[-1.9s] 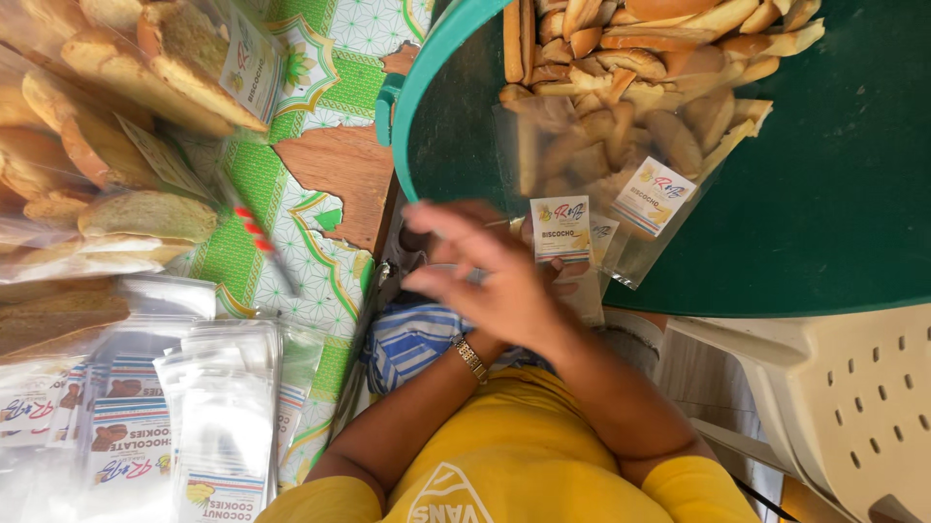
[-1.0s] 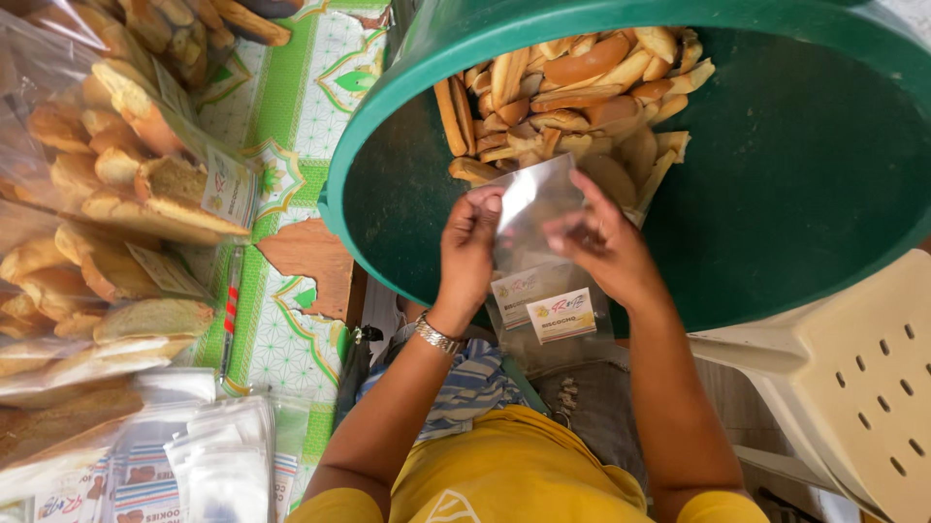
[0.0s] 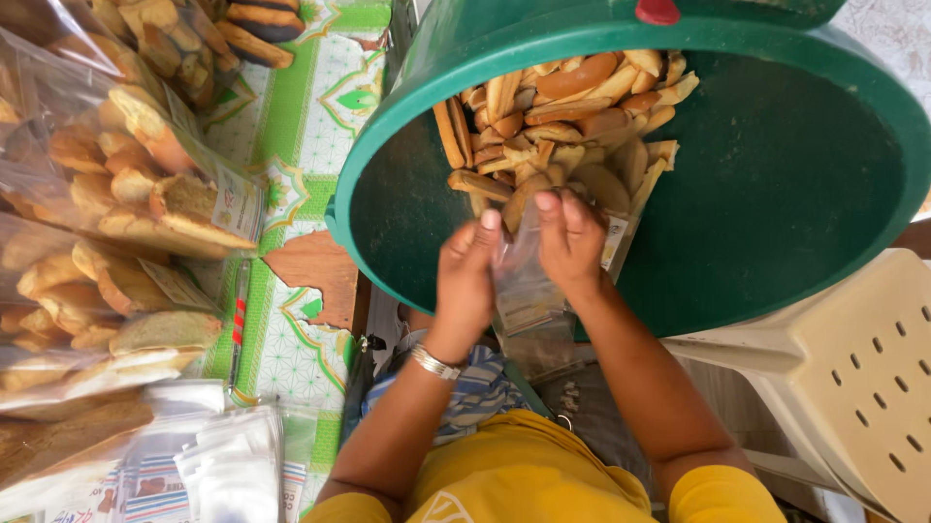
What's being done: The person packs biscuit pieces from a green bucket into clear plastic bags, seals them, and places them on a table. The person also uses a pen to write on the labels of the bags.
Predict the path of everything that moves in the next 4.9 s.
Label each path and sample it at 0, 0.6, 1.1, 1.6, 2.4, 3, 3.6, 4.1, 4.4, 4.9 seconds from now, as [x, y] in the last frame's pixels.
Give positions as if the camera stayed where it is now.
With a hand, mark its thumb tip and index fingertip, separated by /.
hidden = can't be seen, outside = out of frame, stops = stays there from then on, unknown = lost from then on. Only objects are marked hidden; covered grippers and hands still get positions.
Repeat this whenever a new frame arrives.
clear plastic bag with label: [527, 261] [539, 270] [547, 236] [523, 187] [629, 263] [584, 313] [572, 323] [586, 327] [583, 335] [585, 336]
left hand: [480, 211]/[498, 246] [525, 252]/[531, 251] [510, 250]/[528, 238] [480, 246]/[471, 159] [568, 277]/[568, 228] [491, 204]/[513, 214] [496, 216]/[517, 225] [497, 251]/[517, 227] [503, 242]/[517, 242] [497, 289]/[502, 219]
right hand: [544, 197]/[542, 208] [543, 214]/[555, 213] [553, 237]/[573, 208] [608, 232]/[588, 206] [570, 217]/[545, 197] [508, 307]/[494, 291] [493, 311]/[483, 302] [539, 282]/[506, 253] [519, 316]/[495, 290] [571, 279]/[521, 299]

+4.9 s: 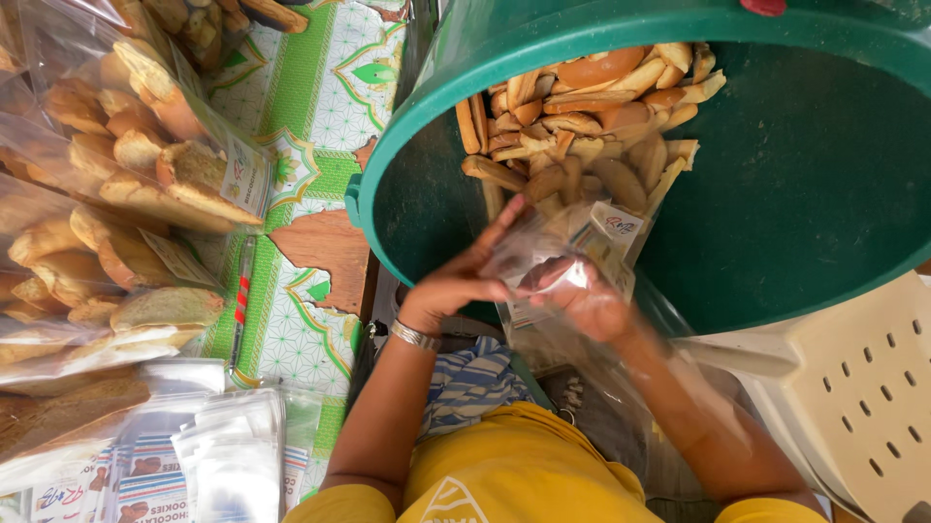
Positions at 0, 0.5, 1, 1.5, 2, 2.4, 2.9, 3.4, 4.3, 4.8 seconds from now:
clear plastic bag with label: [604, 327] [582, 293] [560, 206] [535, 191] [546, 176] [555, 182] [548, 186] [556, 210] [529, 304] [516, 307]
handful of long biscuit pieces: hidden hidden hidden hidden [704, 119] [760, 149] [739, 182] [771, 204] [713, 275] [664, 237]
left hand: [521, 275]/[524, 203] [499, 261]/[517, 189] [476, 201]/[463, 170] [473, 199]/[456, 178] [437, 183]/[455, 167] [449, 198]/[461, 175] [438, 193]/[463, 177] [446, 189]/[476, 180] [407, 296]/[463, 307] [386, 318]/[422, 288]
right hand: [592, 268]/[538, 286] [561, 290]/[527, 291] [679, 46]/[685, 29] [621, 45]/[629, 34] [785, 98]/[787, 75] [823, 195]/[846, 155] [761, 254]/[817, 210] [852, 261]/[858, 204] [806, 254]/[754, 205] [770, 197]/[706, 173]

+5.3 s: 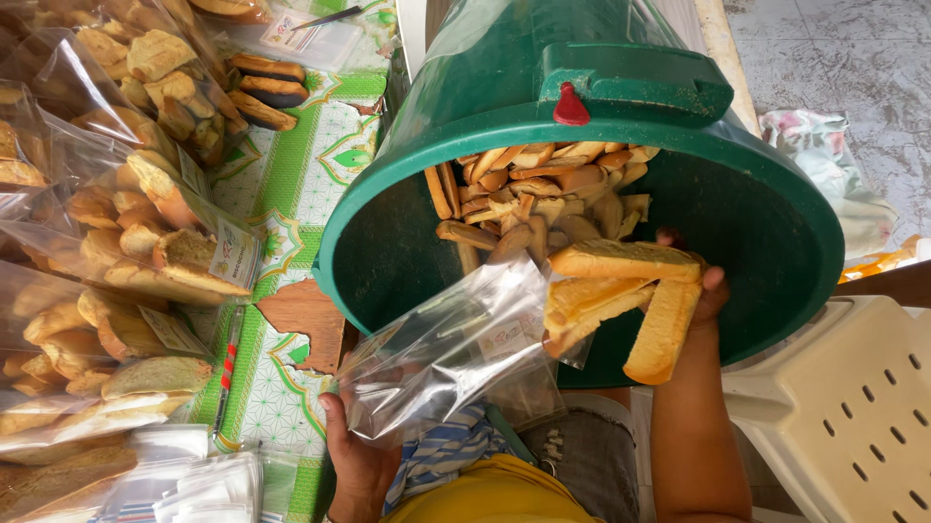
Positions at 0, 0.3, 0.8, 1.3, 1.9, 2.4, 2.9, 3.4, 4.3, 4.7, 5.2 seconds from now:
clear plastic bag with label: [448, 352] [459, 357] [433, 345] [431, 351] [491, 357] [483, 384] [465, 378] [472, 374] [481, 386] [486, 392] [480, 387]
handful of long biscuit pieces: [623, 298] [585, 290] [562, 274] [557, 283] [495, 347] [459, 374] [447, 379] [442, 371] [451, 376] stops
left hand: [319, 396]/[363, 354] [339, 404]/[353, 348] [320, 393]/[369, 351] [313, 412]/[335, 355] [354, 400]/[380, 345] [344, 384]/[395, 348] [331, 372]/[384, 339] [329, 372]/[384, 342] [339, 375]/[392, 345] stops
right hand: [718, 272]/[664, 244] [656, 232]/[613, 234] [629, 232]/[590, 233] [613, 244]/[581, 251] [546, 338]/[517, 304] [557, 153]/[543, 149] [521, 148]/[527, 145] [530, 133]/[536, 128] [581, 161]/[585, 156] [606, 138]/[610, 131] [540, 192]/[555, 178]

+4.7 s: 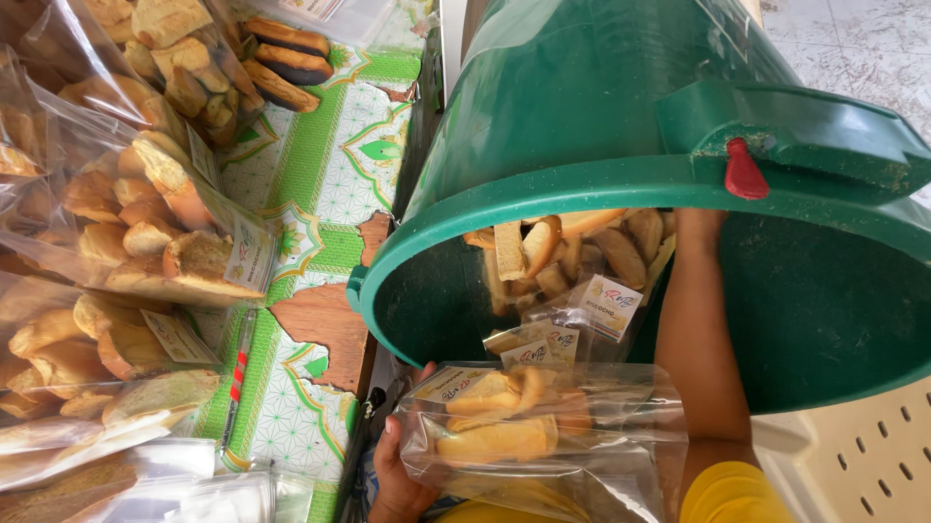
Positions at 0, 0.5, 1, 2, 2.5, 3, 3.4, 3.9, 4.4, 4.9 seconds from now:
clear plastic bag with label: [538, 433] [532, 427] [514, 391] [520, 430] [515, 431] [516, 431] [519, 433] [522, 434] [503, 406] [513, 397]
handful of long biscuit pieces: [502, 417] [503, 417] [480, 402] [481, 397] [484, 397] [486, 399] [489, 398] [487, 400] [472, 389] [466, 386]
couple of biscuit pieces: hidden [577, 223] [696, 301] [476, 440] [468, 438] [473, 434] [476, 435] [474, 437] [461, 425] [468, 418]
left hand: [385, 412]/[435, 372] [386, 415]/[433, 374] [365, 444]/[404, 378] [364, 426]/[421, 384] [356, 428]/[419, 389] [358, 426]/[421, 386] [360, 425]/[421, 386] [359, 426]/[422, 386] [353, 426]/[419, 388] [354, 436]/[405, 380]
right hand: [676, 153]/[679, 143] [596, 204]/[613, 190] [769, 294]/[767, 276] [690, 341]/[634, 322] [500, 238]/[513, 219] [486, 189]/[472, 191] [538, 169]/[533, 161] [534, 152]/[548, 146] [512, 185]/[541, 155] [723, 376]/[757, 322]

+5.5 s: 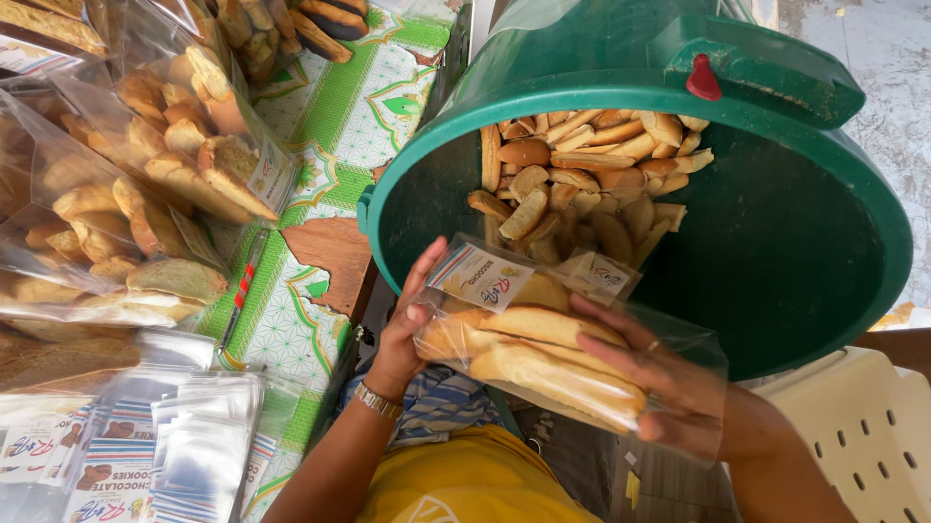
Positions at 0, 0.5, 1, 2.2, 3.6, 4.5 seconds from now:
clear plastic bag with label: [567, 349] [622, 342] [612, 283] [608, 302] [628, 283] [591, 294]
stack of flat biscuit slices: [556, 363] [598, 362] [560, 292] [544, 312] [562, 282] [525, 293]
left hand: [411, 312]/[438, 244] [486, 328]/[504, 244] [440, 269]/[485, 205] [476, 328]/[483, 215] [476, 257]/[529, 258] [459, 295]/[489, 227]
right hand: [621, 404]/[587, 337] [649, 343]/[626, 293] [626, 314]/[608, 286] [636, 297]/[616, 274] [682, 307]/[642, 285] [721, 280]/[658, 287]

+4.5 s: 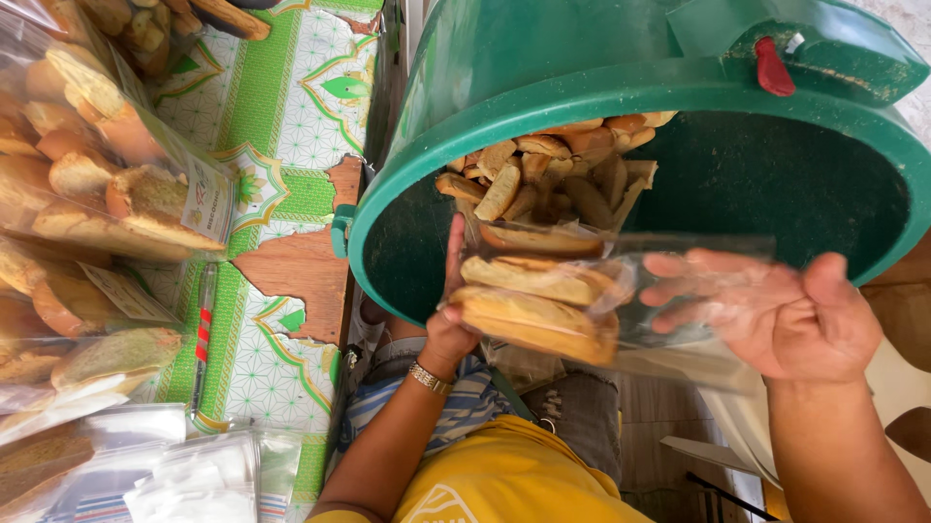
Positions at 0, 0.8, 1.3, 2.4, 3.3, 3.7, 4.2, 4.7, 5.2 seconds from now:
clear plastic bag with label: [611, 298] [622, 308] [624, 301] [615, 296] [533, 259] [530, 252] [557, 264] [585, 300] [574, 290]
stack of flat biscuit slices: [535, 305] [553, 307] [558, 278] [554, 283] [468, 258] [470, 263] [495, 277] [517, 313] [506, 303]
single oval biscuit slice: hidden hidden hidden hidden hidden hidden [758, 245] [649, 292] [515, 255]
left hand: [458, 318]/[466, 221] [491, 329]/[480, 225] [442, 268]/[511, 258] [480, 260]/[525, 262] [408, 261]/[474, 250] [405, 261]/[454, 236] [416, 266]/[443, 215] [452, 330]/[459, 224] [439, 301]/[452, 217]
right hand: [768, 276]/[698, 292] [677, 312]/[657, 291] [715, 289]/[673, 273] [655, 342]/[638, 316] [649, 95]/[657, 79] [648, 109]/[664, 94] [830, 270]/[834, 263] [734, 304]/[719, 293] [728, 283]/[703, 266]

